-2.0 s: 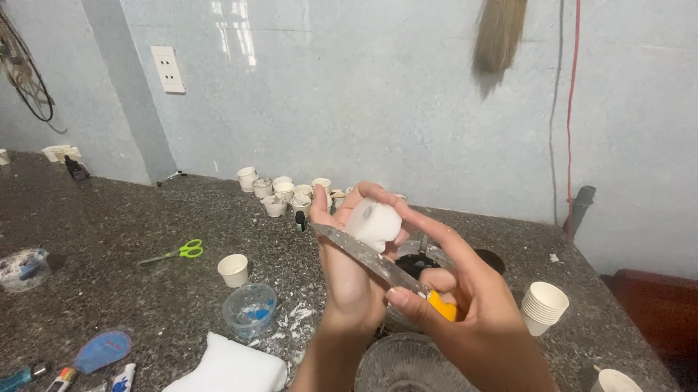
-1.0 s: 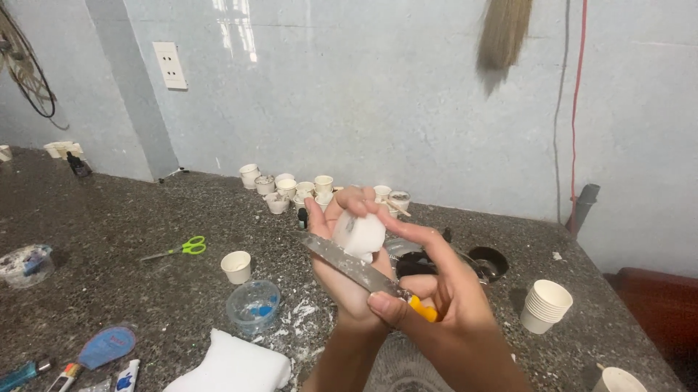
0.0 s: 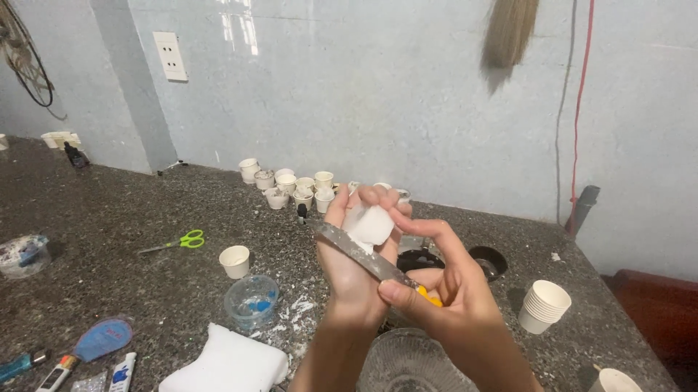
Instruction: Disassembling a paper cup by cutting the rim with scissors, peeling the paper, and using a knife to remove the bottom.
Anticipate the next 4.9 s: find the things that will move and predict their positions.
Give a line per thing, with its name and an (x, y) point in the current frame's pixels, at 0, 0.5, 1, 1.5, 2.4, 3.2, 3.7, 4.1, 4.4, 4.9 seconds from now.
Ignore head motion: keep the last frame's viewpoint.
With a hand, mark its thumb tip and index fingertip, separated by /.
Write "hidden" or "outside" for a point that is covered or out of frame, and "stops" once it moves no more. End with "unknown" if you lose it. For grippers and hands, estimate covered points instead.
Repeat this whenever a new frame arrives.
white wax candle piece: (370, 225) (365, 236) (370, 226) (391, 205) (400, 203) (392, 198) (385, 210) stops
knife with yellow handle: (399, 278) (383, 282) (394, 272) (427, 261) (428, 256) (412, 254) (404, 259) stops
left hand: (341, 190)/(368, 205) (318, 194)/(368, 222) (353, 189)/(369, 197) (348, 172)/(407, 168) (390, 174)/(412, 224) (377, 175)/(404, 210) (373, 198)/(390, 212) (373, 190)/(393, 223) (370, 178)/(395, 222) (372, 196)/(391, 219)
right hand: (385, 288)/(389, 229) (370, 293)/(385, 235) (379, 279)/(388, 232) (417, 249)/(406, 212) (423, 233)/(413, 226) (409, 245)/(398, 199) (402, 251)/(395, 200) (407, 253)/(403, 203) (401, 253)/(402, 202) (403, 251)/(396, 203)

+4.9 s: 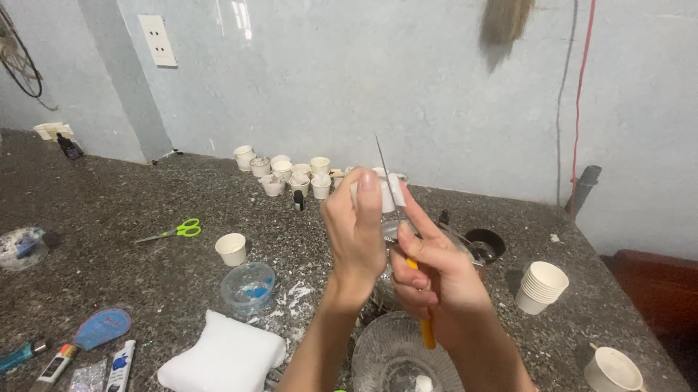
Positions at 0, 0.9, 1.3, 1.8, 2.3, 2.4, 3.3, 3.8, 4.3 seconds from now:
white wax candle piece: (387, 192) (387, 189) (425, 211) (450, 203) (447, 200) (447, 199) (421, 182) (409, 187) (398, 190)
knife with yellow handle: (405, 238) (456, 229) (472, 223) (496, 211) (507, 212) (510, 211) (474, 234) (451, 243) (458, 220)
left hand: (369, 179)/(390, 203) (374, 163)/(406, 204) (407, 167)/(445, 229) (446, 211)/(457, 210) (438, 197)/(454, 202) (440, 200)/(454, 201) (419, 185)/(420, 176) (413, 180)/(408, 182) (383, 163)/(419, 175)
right hand: (402, 235)/(394, 187) (423, 229)/(418, 186) (427, 212)/(418, 218) (468, 196)/(464, 217) (472, 201)/(462, 208) (472, 203)/(463, 204) (481, 198)/(461, 237) (448, 203)/(420, 196) (465, 211)/(422, 189)

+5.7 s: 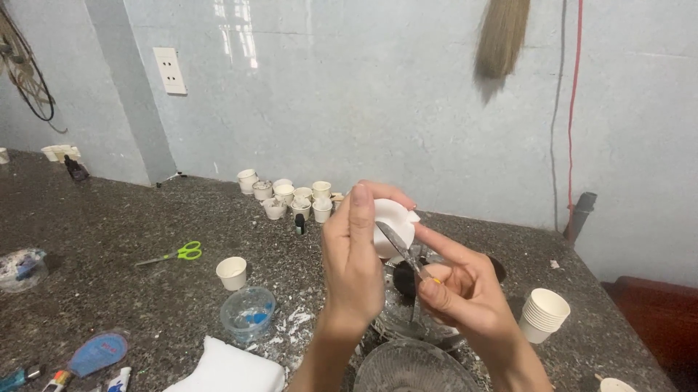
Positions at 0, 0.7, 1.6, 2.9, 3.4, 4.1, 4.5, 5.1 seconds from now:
white wax candle piece: (393, 228) (394, 231) (398, 243) (339, 198) (338, 194) (414, 226) stops
knife with yellow handle: (423, 270) (424, 278) (423, 284) (440, 294) (456, 332) (450, 259) (440, 267) (443, 267)
small white wax chip: hidden hidden hidden (440, 289) outside hidden hidden hidden
left hand: (357, 191)/(412, 211) (364, 187)/(418, 219) (361, 207)/(420, 226) (309, 178)/(352, 179) (306, 170)/(351, 175) (396, 191)/(437, 205) (392, 189)/(435, 213) (395, 192)/(436, 215)
right hand: (422, 285)/(411, 224) (425, 294)/(409, 237) (426, 297)/(416, 240) (418, 301)/(392, 282) (434, 333)/(415, 322) (455, 250)/(424, 218) (445, 270)/(425, 215) (441, 278)/(435, 219)

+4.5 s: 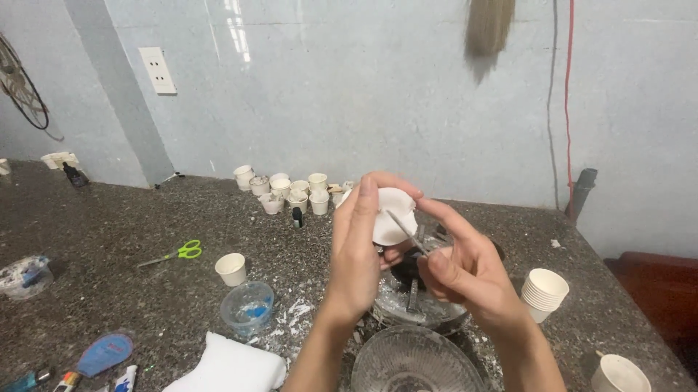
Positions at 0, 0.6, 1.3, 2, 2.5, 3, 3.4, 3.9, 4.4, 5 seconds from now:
white wax candle piece: (393, 216) (395, 220) (396, 225) (410, 228) (395, 223) (385, 218) (376, 216) (385, 227) (391, 233) (381, 221)
knife with yellow handle: (428, 255) (432, 254) (439, 262) (449, 251) (438, 256) (432, 254) (453, 249) (434, 264) (436, 262) (449, 260)
left hand: (371, 179)/(418, 200) (373, 182)/(418, 203) (378, 183)/(422, 213) (392, 187)/(437, 216) (372, 184)/(420, 205) (356, 185)/(407, 196) (346, 180)/(399, 195) (362, 181)/(416, 211) (371, 184)/(423, 220) (352, 189)/(400, 198)
right hand: (431, 258)/(413, 202) (430, 266)/(423, 206) (433, 271)/(427, 221) (450, 264)/(439, 218) (447, 255)/(415, 208) (437, 253)/(406, 209) (456, 243)/(411, 201) (437, 268)/(406, 219) (434, 268)/(416, 213) (456, 246)/(399, 233)

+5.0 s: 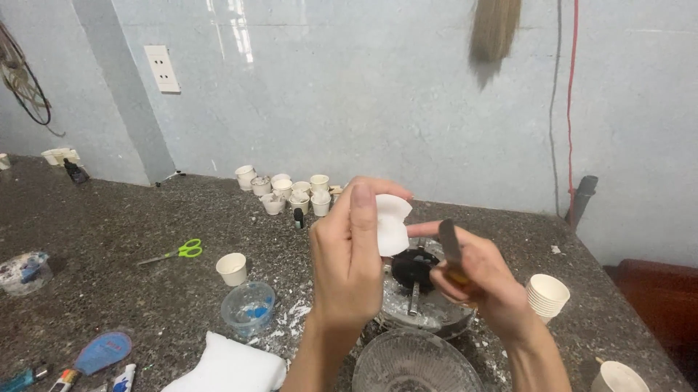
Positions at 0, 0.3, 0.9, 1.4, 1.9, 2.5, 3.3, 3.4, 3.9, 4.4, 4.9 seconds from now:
white wax candle piece: (390, 224) (388, 224) (389, 225) (385, 225) (392, 230) (391, 235) (391, 233) (391, 232) (396, 233) (401, 237) (406, 242)
knife with yellow handle: (455, 265) (444, 265) (436, 256) (433, 257) (438, 268) (438, 279) stops
left hand: (362, 191)/(409, 202) (355, 193)/(408, 202) (350, 187)/(416, 206) (345, 183)/(413, 207) (357, 184)/(422, 219) (359, 182)/(422, 231) (359, 180)/(423, 227) (358, 182)/(423, 226) (362, 181)/(428, 227) (365, 188)/(433, 229) (371, 191)/(438, 236)
right hand: (463, 250)/(404, 236) (446, 256)/(400, 249) (439, 249)/(408, 237) (432, 253)/(404, 237) (436, 273)/(411, 227) (435, 287)/(417, 234) (432, 290)/(413, 238) (431, 290)/(411, 238) (433, 289)/(414, 238) (434, 289)/(420, 230) (432, 290)/(420, 258)

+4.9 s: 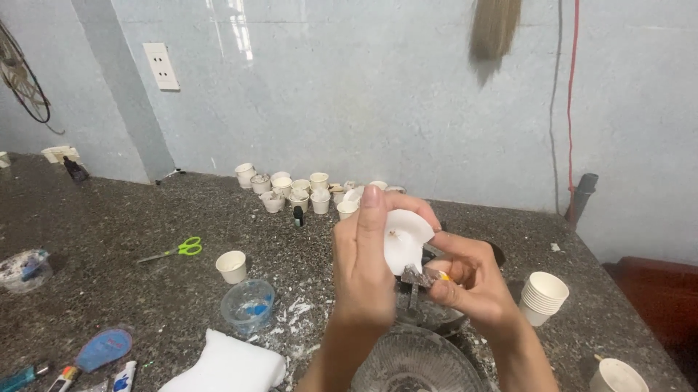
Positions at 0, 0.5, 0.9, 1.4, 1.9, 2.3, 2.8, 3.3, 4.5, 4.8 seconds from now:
white wax candle piece: (406, 240) (401, 235) (405, 236) (419, 248) (422, 249) (408, 229) (392, 210) (408, 203) (438, 215) (420, 196)
knife with yellow handle: (438, 279) (437, 273) (440, 276) (445, 280) (448, 281) (435, 269) (489, 252) (470, 231) (509, 225) (520, 223)
left hand: (371, 189)/(437, 233) (372, 182)/(434, 230) (384, 181)/(439, 231) (397, 189)/(454, 244) (408, 194)/(459, 250) (382, 182)/(440, 219) (353, 181)/(413, 190) (383, 190)/(424, 183) (422, 198)/(461, 187) (399, 186)/(431, 160)
right hand: (431, 287)/(420, 256) (430, 289)/(428, 239) (434, 289)/(421, 228) (437, 295)/(412, 253) (439, 294)/(409, 235) (432, 278)/(413, 250) (441, 245)/(425, 211) (463, 201)/(410, 197) (461, 216)/(438, 216) (468, 219)/(440, 195)

